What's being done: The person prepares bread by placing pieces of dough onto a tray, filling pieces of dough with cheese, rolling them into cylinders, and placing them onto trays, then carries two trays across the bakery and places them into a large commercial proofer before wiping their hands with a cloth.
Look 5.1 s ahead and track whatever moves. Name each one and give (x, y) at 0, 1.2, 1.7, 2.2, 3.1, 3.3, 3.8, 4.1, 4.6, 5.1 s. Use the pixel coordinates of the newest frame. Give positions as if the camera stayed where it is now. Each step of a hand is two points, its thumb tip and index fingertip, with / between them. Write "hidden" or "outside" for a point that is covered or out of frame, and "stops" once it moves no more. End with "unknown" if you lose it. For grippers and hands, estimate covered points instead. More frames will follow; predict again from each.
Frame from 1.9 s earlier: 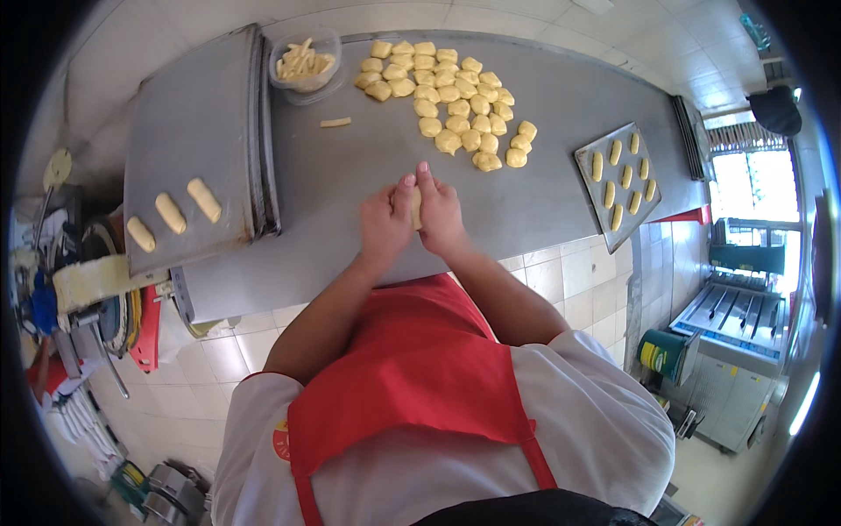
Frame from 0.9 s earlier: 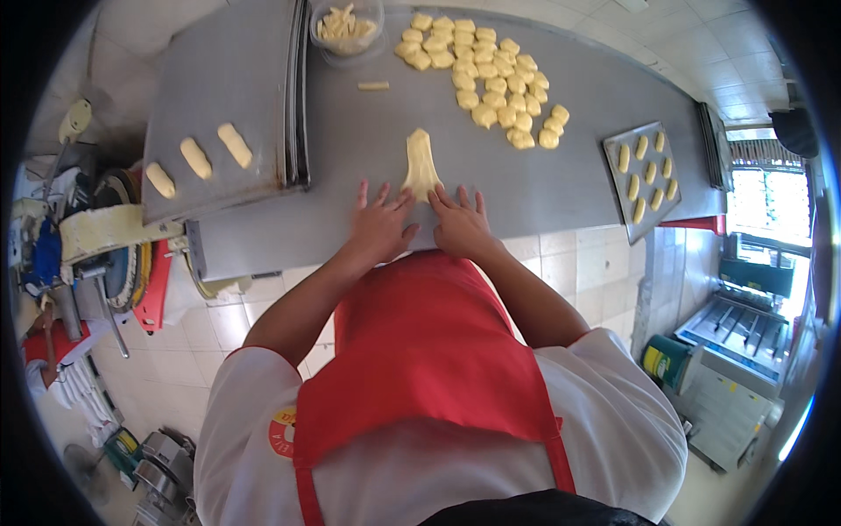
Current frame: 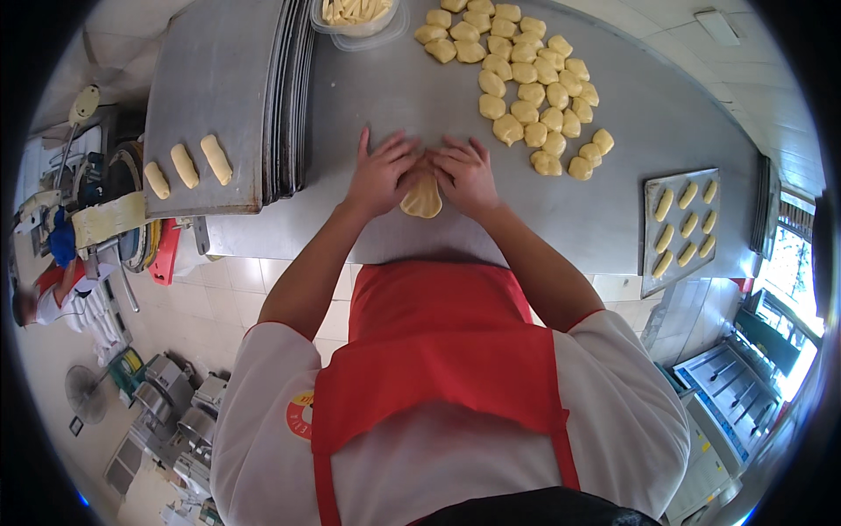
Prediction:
yellow dough piece: (422, 195) (428, 198) (421, 189) (429, 196) (425, 201) (426, 203) (427, 215) (422, 214) (196, 231) (163, 96)
left hand: (413, 173)/(418, 150) (416, 203)/(424, 182) (412, 196)/(413, 167) (418, 207)/(418, 176) (414, 211)/(415, 181) (418, 212)/(421, 182) (407, 227)/(398, 194) (403, 223)/(393, 194) (189, 307)/(116, 269) (158, 292)/(153, 266)
right hand: (432, 170)/(429, 149) (432, 208)/(432, 187) (425, 208)/(428, 186) (425, 210)/(432, 182) (426, 219)/(431, 184) (424, 218)/(430, 182) (436, 233)/(460, 206) (440, 227)/(452, 207) (241, 232)/(187, 231) (184, 108)/(175, 79)

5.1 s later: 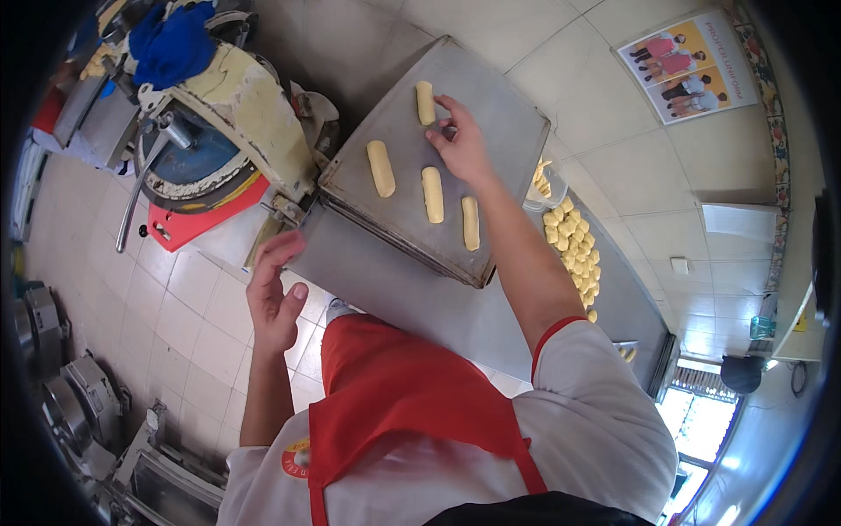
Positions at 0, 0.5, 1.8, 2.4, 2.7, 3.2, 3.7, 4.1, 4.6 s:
yellow dough piece: (559, 298) (559, 298) (559, 298) (559, 298) (499, 304) (507, 317) stops
left hand: (311, 288)/(306, 246) (450, 318)/(458, 282) (536, 316)/(522, 318) (483, 321)/(489, 308) (483, 340)/(495, 326) (500, 335)/(502, 315) (531, 159)/(528, 147) (522, 172)/(518, 157) (531, 170)/(524, 161)
right hand: (424, 132)/(438, 101) (515, 293)/(527, 275) (530, 318)/(521, 316) (482, 343)/(483, 334) (492, 349)/(499, 324) (511, 357)/(515, 329) (541, 351)/(544, 337) (545, 343)/(547, 331) (544, 343)/(546, 333)

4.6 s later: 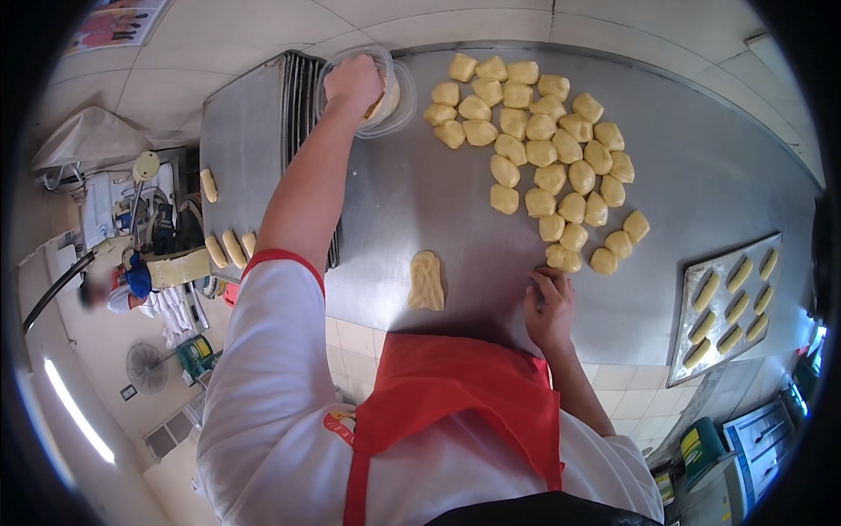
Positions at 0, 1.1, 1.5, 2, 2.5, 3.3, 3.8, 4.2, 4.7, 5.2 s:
yellow dough piece: (426, 281) (427, 282) (431, 284) (427, 283) (432, 288) (429, 287) (433, 289) (425, 305) stops
left hand: (376, 74)/(366, 72) (425, 255)/(419, 241) (428, 270)/(427, 250) (427, 278)/(427, 253) (425, 286)/(429, 261) (426, 288)/(427, 264) (431, 296)/(433, 268) (427, 306)/(423, 280) (417, 306)/(408, 289) (419, 309)/(414, 287)
right hand: (532, 291)/(531, 274) (441, 257)/(443, 241) (446, 271)/(442, 253) (437, 276)/(438, 254) (436, 292)/(436, 272) (437, 296)/(438, 271) (438, 298)/(439, 272) (436, 308)/(436, 285) (445, 309)/(457, 295) (452, 314)/(450, 295)

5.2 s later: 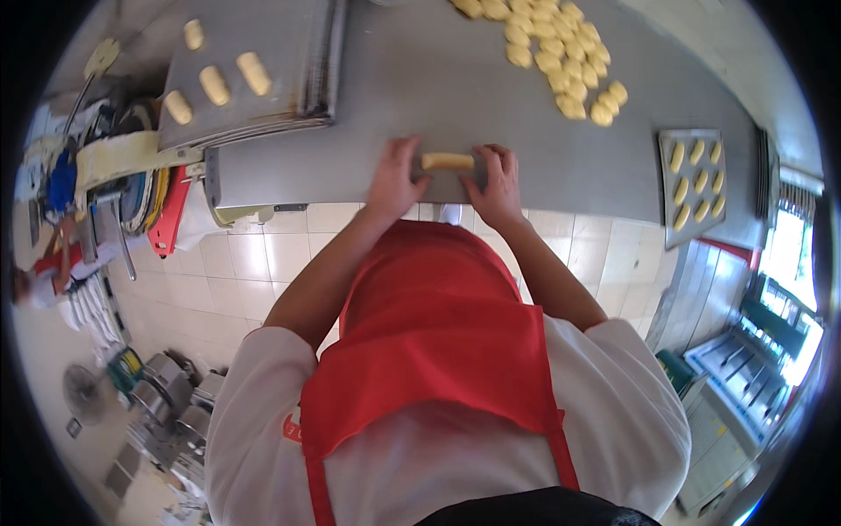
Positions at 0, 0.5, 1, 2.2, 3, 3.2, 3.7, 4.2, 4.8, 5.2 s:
yellow dough piece: (448, 160) outside (233, 11) (239, 4) stops
yellow dough piece: (519, 55) (519, 55) hidden (525, 55) (511, 123) (579, 19) (461, 105) (460, 123) (453, 133) (453, 133)
left hand: (429, 175)/(429, 143) (108, 115)/(77, 82) (159, 170)/(157, 143) (331, 125)/(363, 81) (501, 78)/(500, 106) (391, 80)/(423, 87) (448, 151)/(455, 126) (437, 187)/(447, 150) outside outside
right hand: (468, 176)/(471, 149) outside (256, 25)/(242, 10) (514, 78)/(511, 56) (524, 69)/(505, 90) (574, 45)/(586, 27) (468, 152)/(469, 119) (462, 188)/(458, 148) (546, 153)/(539, 133) (550, 136)/(545, 122)

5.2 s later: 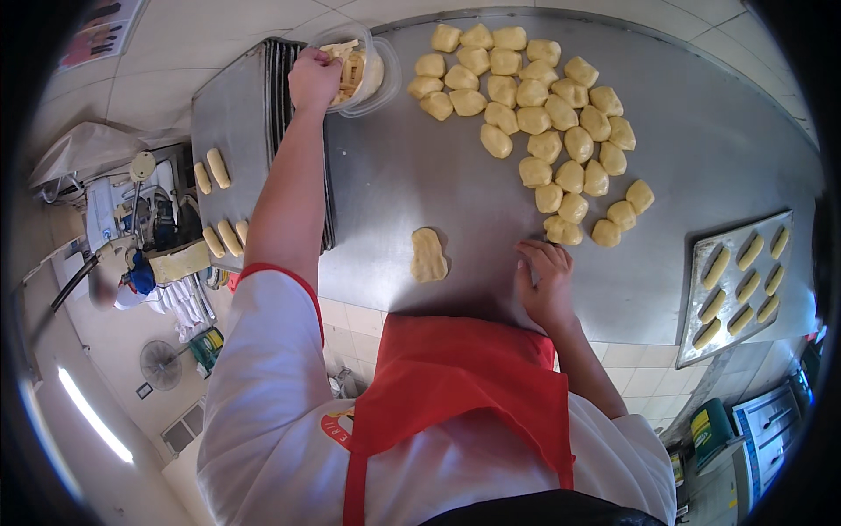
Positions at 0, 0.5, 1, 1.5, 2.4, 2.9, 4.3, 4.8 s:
yellow dough piece: (428, 255) (428, 255) (431, 255) (435, 259) (439, 263) (436, 257) (441, 272) (431, 276)
left hand: (339, 62)/(324, 55) (421, 233)/(416, 221) (428, 239)/(425, 224) (434, 260)/(435, 233) (436, 266)/(434, 241) (432, 262)/(429, 240) (431, 283)/(418, 262) (428, 276)/(425, 250)
right hand: (525, 265)/(521, 248) (427, 239)/(431, 219) (448, 243)/(442, 220) (448, 257)/(443, 234) (451, 265)/(445, 244) (450, 266)/(445, 242) (459, 280)/(471, 259) (456, 278)/(437, 265)

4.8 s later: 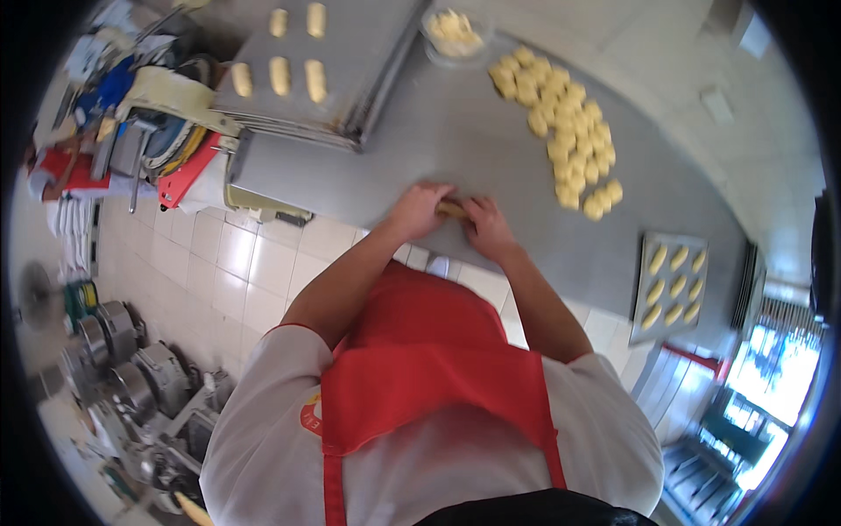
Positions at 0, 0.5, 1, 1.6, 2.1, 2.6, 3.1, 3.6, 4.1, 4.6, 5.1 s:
yellow dough piece: (451, 209) outside (359, 22) stops
yellow dough piece: (568, 196) (568, 196) (568, 196) (569, 190) (590, 178) (634, 152) (460, 171) stops
pale cheese stick: hidden hidden hidden hidden hidden hidden hidden hidden hidden (459, 94) (404, 73)
left hand: (444, 211)/(453, 183) (147, 56)/(126, 25) (246, 77)/(269, 47) (502, 169)/(518, 154) (515, 171)/(506, 187) (391, 159)/(402, 153) (437, 224)/(450, 196) (466, 109)/(460, 96) (432, 28)/(426, 20) (471, 83)/(471, 83) (458, 154)/(461, 137)
right hand: (467, 221)/(458, 201) (362, 22)/outside (367, 43)/(393, 24) (556, 199)/(558, 190) (517, 175)/(517, 183) (591, 152)/(608, 132) (458, 234)/(464, 198) (512, 214)/(517, 188) (539, 208)/(539, 192) (499, 104)/(496, 102) (469, 155)/(473, 142)

